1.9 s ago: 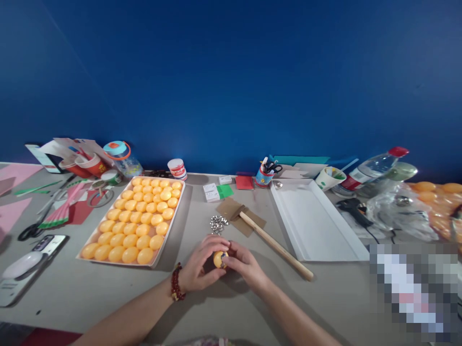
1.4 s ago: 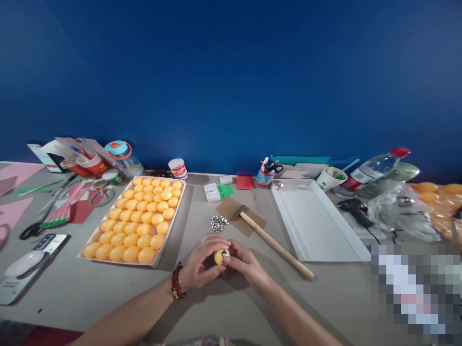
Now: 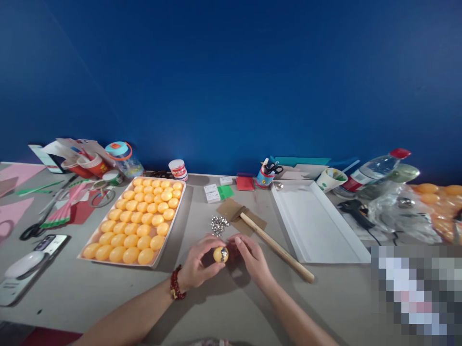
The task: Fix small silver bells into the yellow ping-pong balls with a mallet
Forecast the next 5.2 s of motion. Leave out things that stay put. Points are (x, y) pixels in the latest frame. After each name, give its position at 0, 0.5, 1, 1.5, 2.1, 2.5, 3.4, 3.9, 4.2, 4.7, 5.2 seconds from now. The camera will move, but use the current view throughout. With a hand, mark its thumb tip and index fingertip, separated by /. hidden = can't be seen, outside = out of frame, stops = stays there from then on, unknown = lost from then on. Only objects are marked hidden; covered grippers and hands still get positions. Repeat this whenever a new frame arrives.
yellow ping-pong ball with silver studs: (221, 255) (210, 236) (209, 236) (211, 238) (216, 245) (218, 246) (217, 246) (218, 243) stops
small silver bell stud: hidden hidden hidden hidden (231, 240) (230, 242) (228, 248) (226, 252) stops
left hand: (261, 265)/(265, 250) (249, 241)/(251, 231) (248, 241)/(251, 230) (250, 244)/(254, 232) (255, 251)/(259, 239) (256, 254)/(260, 241) (254, 251)/(259, 239) (254, 249)/(259, 237) (257, 250)/(262, 237) stops
right hand: (276, 240)/(270, 246) (277, 253)/(260, 234) (276, 247)/(263, 232) (280, 240)/(270, 232) (277, 244)/(273, 246) (275, 247)/(274, 249) (269, 249)/(271, 249) (270, 255)/(269, 256) (270, 252)/(270, 255) stops

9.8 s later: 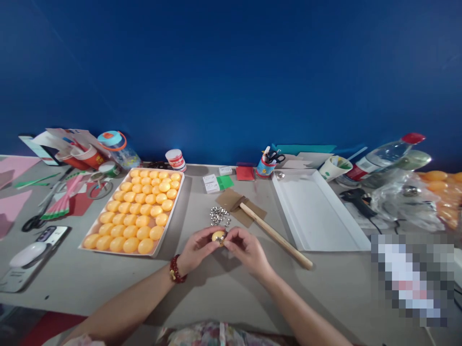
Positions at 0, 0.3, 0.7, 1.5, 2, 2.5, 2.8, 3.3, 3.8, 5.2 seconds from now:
yellow ping-pong ball with silver studs: (219, 237) (219, 239) (219, 238) (214, 234) (209, 230) (204, 228) stops
wooden-handled mallet: (271, 232) (271, 232) (271, 232) (272, 232) (266, 231) (250, 240) stops
left hand: (259, 244)/(263, 232) (258, 245)/(263, 232) (259, 245)/(264, 233) (251, 238)/(258, 225) (249, 232)/(253, 220) (243, 225)/(247, 216) stops
right hand: (265, 243)/(268, 245) (265, 243)/(268, 246) (265, 243)/(268, 246) (294, 225)/(293, 218) (296, 222)/(293, 222) (285, 238)/(283, 237) stops

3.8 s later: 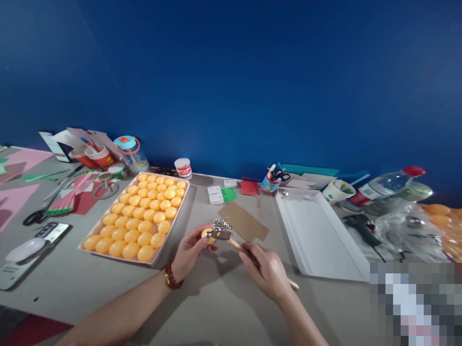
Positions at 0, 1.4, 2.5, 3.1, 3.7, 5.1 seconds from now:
yellow ping-pong ball with silver studs: (208, 236) (210, 236) (211, 242) (222, 253) (222, 257) (222, 251)
wooden-handled mallet: (251, 256) (251, 254) (276, 248) (279, 250) stops
left hand: (247, 239)/(251, 228) (248, 239)/(254, 229) (252, 250)/(257, 240) (263, 270)/(266, 252) (264, 276)/(269, 256) (263, 270)/(270, 251)
right hand: (286, 255)/(283, 254) (286, 254)/(283, 253) (302, 236)/(301, 234) (267, 264)/(264, 253) (266, 275)/(261, 258) (270, 262)/(262, 255)

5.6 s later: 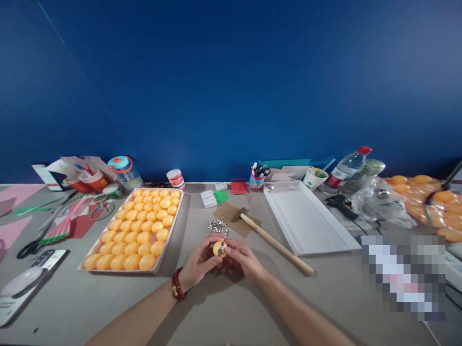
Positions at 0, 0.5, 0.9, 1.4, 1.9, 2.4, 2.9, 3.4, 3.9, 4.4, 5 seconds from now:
small silver bell stud: hidden hidden hidden hidden hidden (232, 237) (228, 245) (228, 251) stops
left hand: (260, 260)/(263, 243) (259, 259)/(262, 245) (258, 258)/(261, 244) (255, 250)/(258, 241) (253, 247)/(256, 236) (253, 249)/(256, 236) (254, 250)/(257, 238) (256, 254)/(259, 240) stops
right hand: (266, 248)/(256, 248) (263, 251)/(255, 250) (263, 252)/(255, 246) (268, 243)/(264, 244) (277, 240)/(266, 235) (275, 237)/(271, 238) (268, 243)/(267, 243) (267, 249)/(268, 250) stops

